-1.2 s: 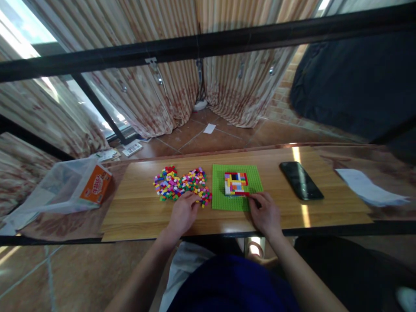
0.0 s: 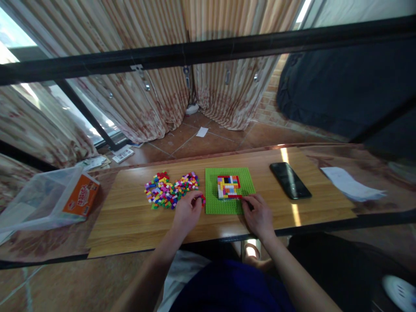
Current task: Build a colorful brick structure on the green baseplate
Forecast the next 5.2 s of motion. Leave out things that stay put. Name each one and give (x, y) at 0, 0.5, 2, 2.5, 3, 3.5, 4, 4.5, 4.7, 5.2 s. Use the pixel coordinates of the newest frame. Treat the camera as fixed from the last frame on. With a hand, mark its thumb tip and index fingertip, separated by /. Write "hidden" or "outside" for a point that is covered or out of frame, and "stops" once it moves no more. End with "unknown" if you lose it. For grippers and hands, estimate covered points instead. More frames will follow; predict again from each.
left hand: (200, 200)/(204, 196) (205, 196)/(204, 199) (214, 187)/(218, 182) (217, 187)/(220, 185) (215, 186)/(218, 184) (216, 186)/(220, 187) (217, 188)/(220, 186) (216, 187)/(219, 182) (217, 184)/(218, 183) (218, 185)/(218, 183)

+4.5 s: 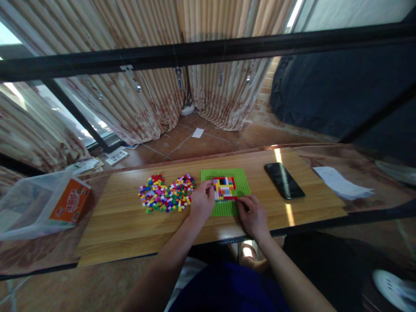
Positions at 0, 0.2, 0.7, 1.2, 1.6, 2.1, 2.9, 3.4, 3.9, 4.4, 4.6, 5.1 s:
left hand: (211, 189)/(214, 184) (213, 186)/(213, 184) (214, 186)/(214, 185) (206, 181)/(209, 182) (187, 203)/(192, 202) (193, 218)/(192, 218) (206, 190)/(211, 189) (212, 186)/(216, 186) stops

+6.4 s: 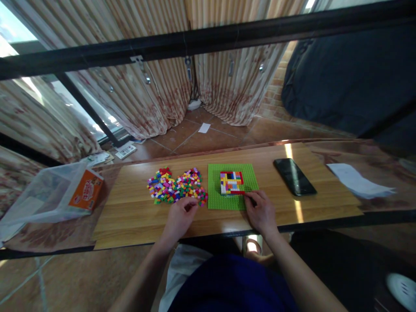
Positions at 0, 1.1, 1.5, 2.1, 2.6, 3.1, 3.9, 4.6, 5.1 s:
left hand: (197, 206)/(200, 206) (201, 195)/(205, 193) (218, 186)/(221, 181) (218, 186)/(222, 179) (220, 185)/(222, 175) (220, 181)/(220, 178) (210, 173)/(210, 172) (152, 179)/(148, 172) (166, 175)/(168, 169)
right hand: (247, 197)/(244, 197) (247, 197)/(243, 196) (247, 196)/(243, 196) (247, 197)/(243, 196) (247, 196)/(242, 196) (247, 197)/(243, 196) (245, 196)/(243, 196) (211, 204)/(210, 195) (180, 191)/(188, 176)

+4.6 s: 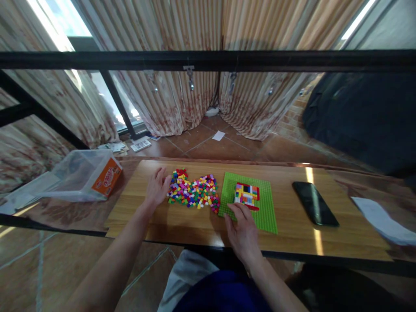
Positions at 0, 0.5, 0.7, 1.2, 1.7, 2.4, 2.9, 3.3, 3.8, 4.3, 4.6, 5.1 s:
pile of colorful bricks: (193, 191) (191, 190) (191, 189) (194, 196) (194, 199) (195, 200) (195, 196) stops
left hand: (169, 176)/(166, 169) (183, 176)/(186, 170) (186, 178)/(188, 174) (184, 177)/(187, 174) stops
right hand: (227, 214)/(226, 205) (195, 194)/(205, 180) (191, 196)/(200, 182) (202, 171)/(201, 166) (201, 179)/(195, 177) (205, 184)/(203, 184) (223, 204)/(217, 199) (260, 204)/(256, 201) (262, 203)/(259, 201) (257, 200)/(255, 198) (257, 199)/(256, 198) (256, 199)/(259, 196)

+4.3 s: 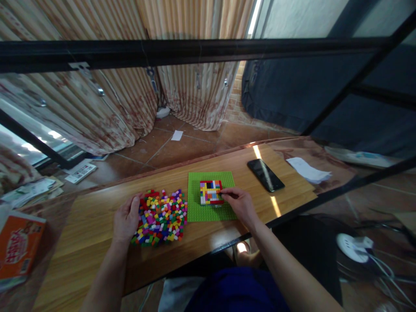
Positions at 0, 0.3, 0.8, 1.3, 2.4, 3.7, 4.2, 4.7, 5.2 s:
right hand: (223, 195)/(220, 193) (222, 194)/(221, 192) (221, 194)/(223, 190) (218, 200)/(226, 189) (230, 189)/(224, 182) (222, 205)/(218, 203) (222, 190)/(221, 189) (215, 189)/(212, 189) (215, 187)/(214, 185)

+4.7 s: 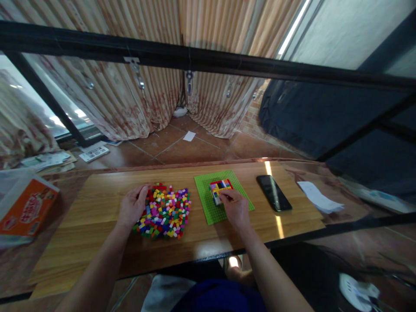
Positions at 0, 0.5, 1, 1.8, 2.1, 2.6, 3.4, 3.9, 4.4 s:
right hand: (222, 194)/(219, 195) (223, 193)/(221, 190) (222, 193)/(223, 188) (192, 228)/(188, 228) (180, 242)/(177, 237) (186, 234)/(181, 236) (209, 214)/(203, 212) (225, 194)/(222, 193) (225, 194)/(223, 191)

